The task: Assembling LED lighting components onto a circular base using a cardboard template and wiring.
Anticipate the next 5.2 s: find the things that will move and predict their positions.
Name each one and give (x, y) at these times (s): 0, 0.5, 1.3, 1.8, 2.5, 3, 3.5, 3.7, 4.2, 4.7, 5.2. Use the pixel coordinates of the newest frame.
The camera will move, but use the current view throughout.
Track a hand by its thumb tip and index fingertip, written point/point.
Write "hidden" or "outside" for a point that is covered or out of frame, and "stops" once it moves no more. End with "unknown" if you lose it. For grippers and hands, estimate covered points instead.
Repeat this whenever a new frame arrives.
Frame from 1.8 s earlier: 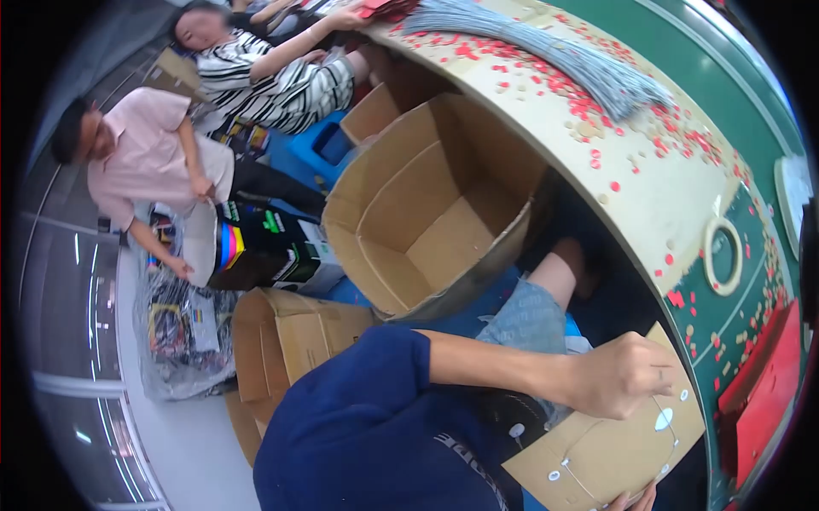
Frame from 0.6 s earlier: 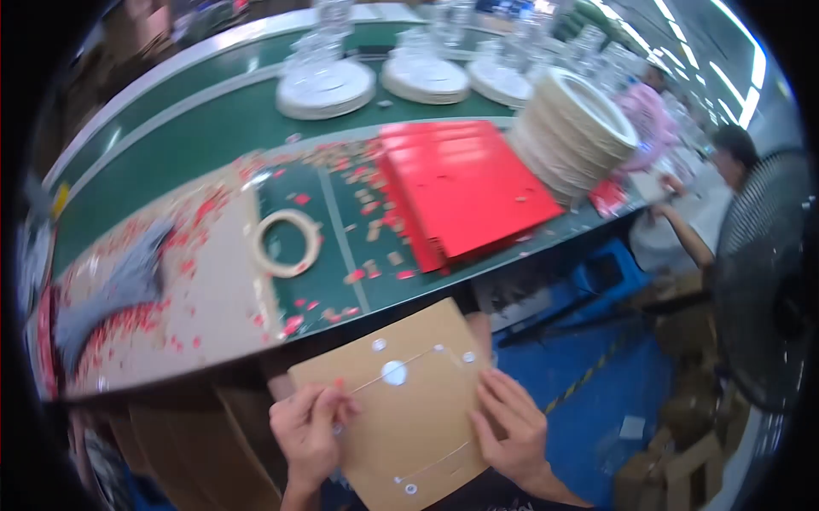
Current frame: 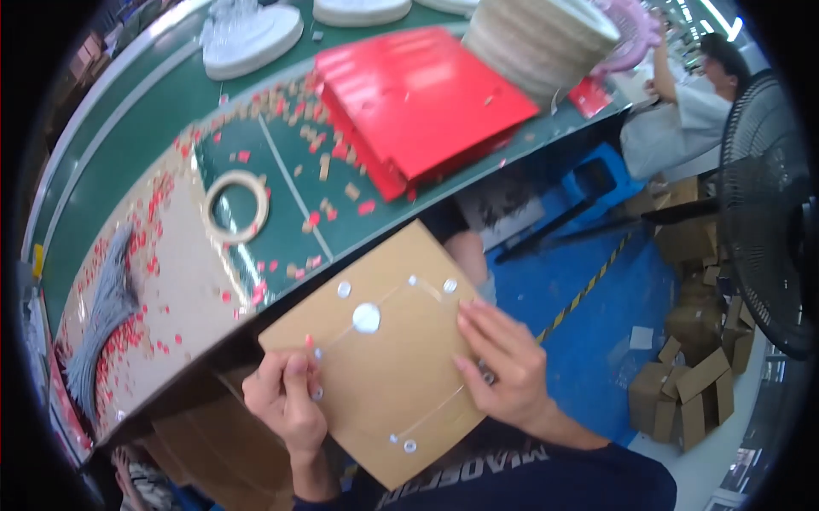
cardboard template with red backing: (381, 355) (376, 360) (367, 393) (391, 401) (410, 382) (417, 376) (418, 373) (418, 372) (421, 373) (413, 368) (402, 371)
thin silver tie wire: (390, 295) (385, 303) (434, 429) (432, 452) (451, 418) (457, 413) (456, 407) (455, 406) (455, 397) (455, 392) (444, 400)
left hand: (294, 348)/(311, 365) (278, 351)/(296, 371) (340, 395)/(300, 366) (360, 378)/(342, 350) (375, 330)/(369, 331) (383, 324)/(372, 309) (385, 325)/(377, 312) (385, 323)/(376, 310) (397, 304)/(385, 305) (389, 290)/(378, 295) (368, 314)/(350, 313)
right hand: (463, 363)/(463, 324) (461, 371)/(465, 321) (385, 344)/(370, 290) (425, 317)/(406, 302) (412, 287)/(407, 279) (417, 287)/(409, 284) (418, 284)/(395, 284) (417, 286)/(391, 286) (411, 285)/(393, 294) (403, 282)/(385, 288) (396, 288)/(379, 291)

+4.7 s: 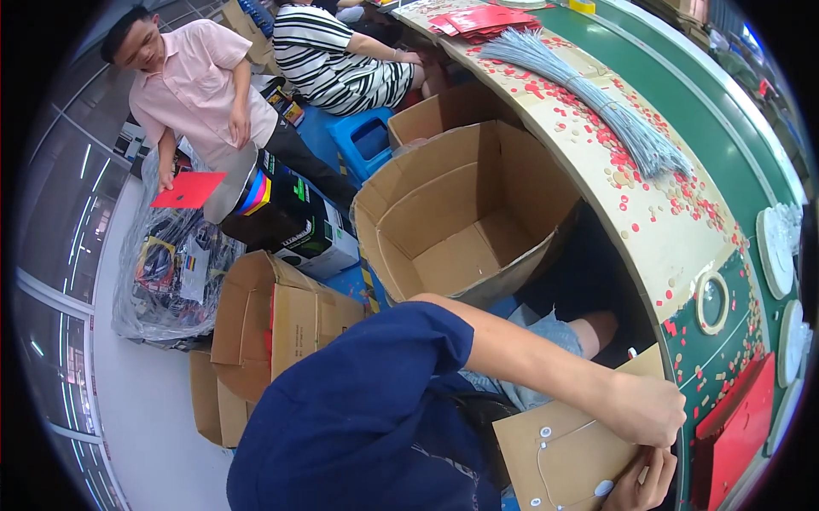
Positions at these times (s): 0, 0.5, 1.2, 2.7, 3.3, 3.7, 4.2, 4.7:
cardboard template with red backing: (576, 447) (578, 439) (578, 439) (616, 449) (606, 449) (603, 452) (601, 454) (591, 456)
thin silver tie wire: (541, 479) (539, 470) (535, 473) (574, 485) (563, 484) (558, 485) (558, 487) (548, 486)
left hand: (650, 436)/(647, 426) (641, 420)/(642, 404) (633, 420)/(637, 409) (675, 388)/(652, 398) (640, 399)/(658, 416) (637, 411)/(649, 422) (634, 423)/(646, 426) (631, 422)/(637, 423)
right hand: (655, 447)/(662, 437) (646, 439)/(654, 429) (641, 440)/(652, 436) (677, 452)/(667, 456) (647, 449)/(658, 437) (637, 448)/(650, 439) (633, 447)/(646, 440) (627, 445)/(636, 441)

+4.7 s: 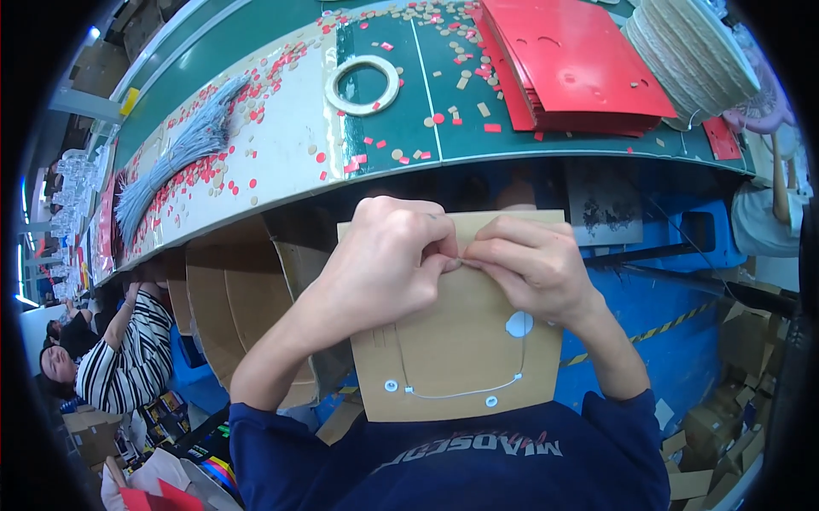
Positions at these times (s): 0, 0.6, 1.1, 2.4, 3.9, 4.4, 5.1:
cardboard template with red backing: (457, 326) (451, 322) (467, 326) (458, 312) (457, 305) (477, 300) (517, 187)
thin silver tie wire: (463, 393) (456, 394) (459, 390) (460, 380) (452, 372) (465, 375) (555, 305)
left hand: (440, 257)/(441, 253) (424, 273)/(437, 252) (448, 273)/(441, 257) (419, 260)/(464, 223) (405, 249)/(437, 223) (454, 254)/(462, 231) (315, 271)/(326, 229)
right hand: (478, 260)/(474, 252) (477, 260)/(472, 252) (473, 240)/(471, 231) (469, 243)/(483, 233) (515, 243)/(510, 197) (520, 286)/(516, 263) (556, 277)/(558, 227)

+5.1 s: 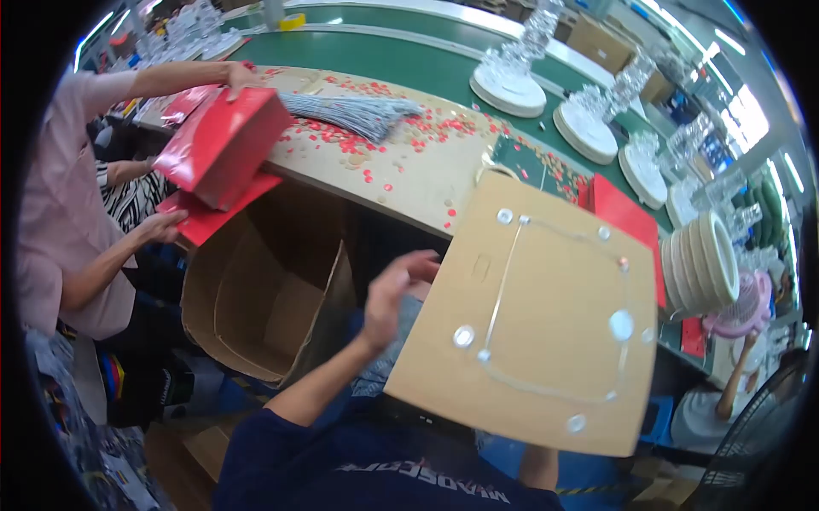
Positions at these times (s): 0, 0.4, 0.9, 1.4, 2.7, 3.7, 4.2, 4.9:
cardboard template with red backing: (544, 313) (512, 79) outside (364, 41) (412, 78) stops
thin silver tie wire: (544, 393) (491, 70) hidden hidden hidden hidden hidden hidden
clear tower lamp with round white base: hidden (506, 169) (416, 11) (413, 29) (389, 50) stops
clear tower lamp with round white base: (590, 123) (590, 123) (590, 123) (590, 123) (590, 123) (663, 247) (563, 452) (468, 361)
left hand: (415, 280)/(432, 260) (555, 302)/(520, 217) (510, 84)/(492, 56) outside (598, 101)/(587, 75) outside/(602, 17) (504, 365)/(524, 367) (425, 372)/(413, 328)
right hand: (556, 372)/(567, 344) (535, 168)/(562, 135) (555, 169)/(578, 136) (489, 260)/(522, 227) (483, 258)/(521, 231) (615, 262)/(658, 252) (613, 436)/(621, 420) (554, 343)/(561, 341)

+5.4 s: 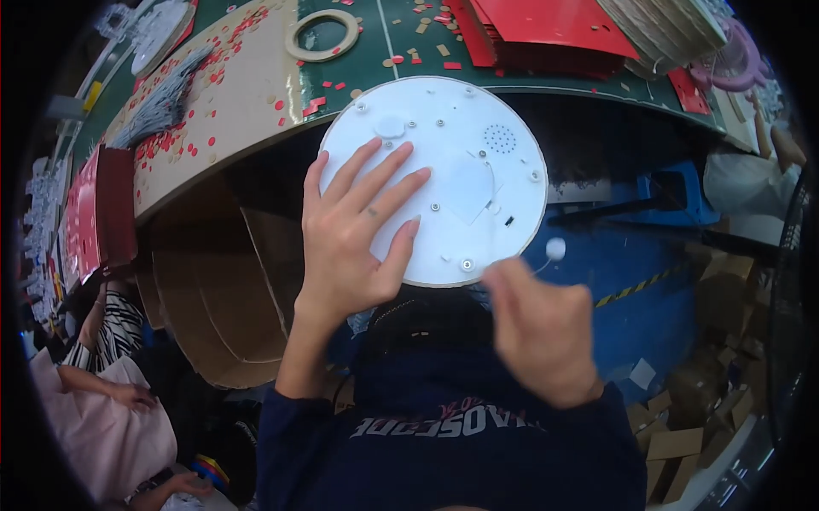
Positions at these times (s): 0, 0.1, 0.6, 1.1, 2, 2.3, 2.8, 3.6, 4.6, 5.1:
clear tower lamp with round white base: (435, 181) (446, 177) (430, 193) (435, 188) (433, 213) (430, 201) (372, 179) hidden hidden hidden
cardboard template with red backing: (550, 20) (550, 20) (550, 20) (550, 20) (550, 20) outside (541, 150) (436, 211) (422, 208) (423, 213)
left hand: (401, 227)/(426, 173) (400, 223)/(426, 168) (432, 312)/(409, 308) (430, 307)/(430, 301) (351, 282)/(340, 293) (350, 267)/(346, 294) (348, 238)/(356, 272) (325, 274)/(349, 274) (351, 265)/(328, 186) (361, 277)/(334, 186)
right hand: (493, 275)/(497, 279) (454, 299)/(463, 298) (428, 314)/(435, 315) (440, 356)/(439, 341) (536, 64)/(535, 12) (584, 28)/outside (666, 118)/(640, 100) (541, 167)/(559, 126) (510, 141)/(520, 103) (509, 138)/(511, 105)

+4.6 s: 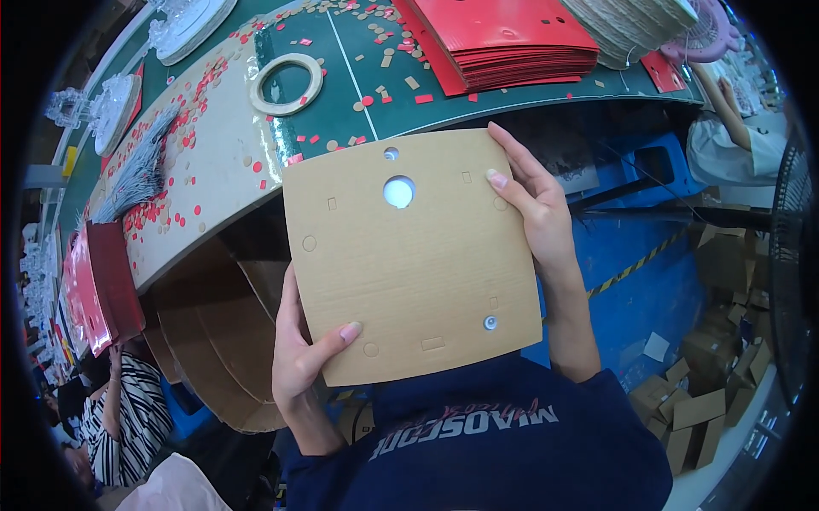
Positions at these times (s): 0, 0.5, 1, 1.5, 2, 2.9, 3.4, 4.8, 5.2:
cardboard template with red backing: (412, 255) (414, 259) (405, 260) (405, 267) (401, 265) (398, 255) (404, 244) stops
left hand: (356, 327)/(318, 247) (367, 335)/(323, 246) (370, 329)/(320, 242) (341, 291)/(327, 240) (325, 263)/(334, 238) (371, 282)/(310, 195) (414, 360)/(383, 284) (386, 335)/(352, 307) (377, 337)/(350, 317)
right hand: (487, 174)/(491, 129) (485, 171)/(483, 132) (458, 260)/(437, 194) (450, 271)/(431, 203) (448, 275)/(438, 188) (471, 343)/(454, 278) (514, 301)/(501, 253) (493, 303)/(488, 258) (486, 306)/(496, 265)

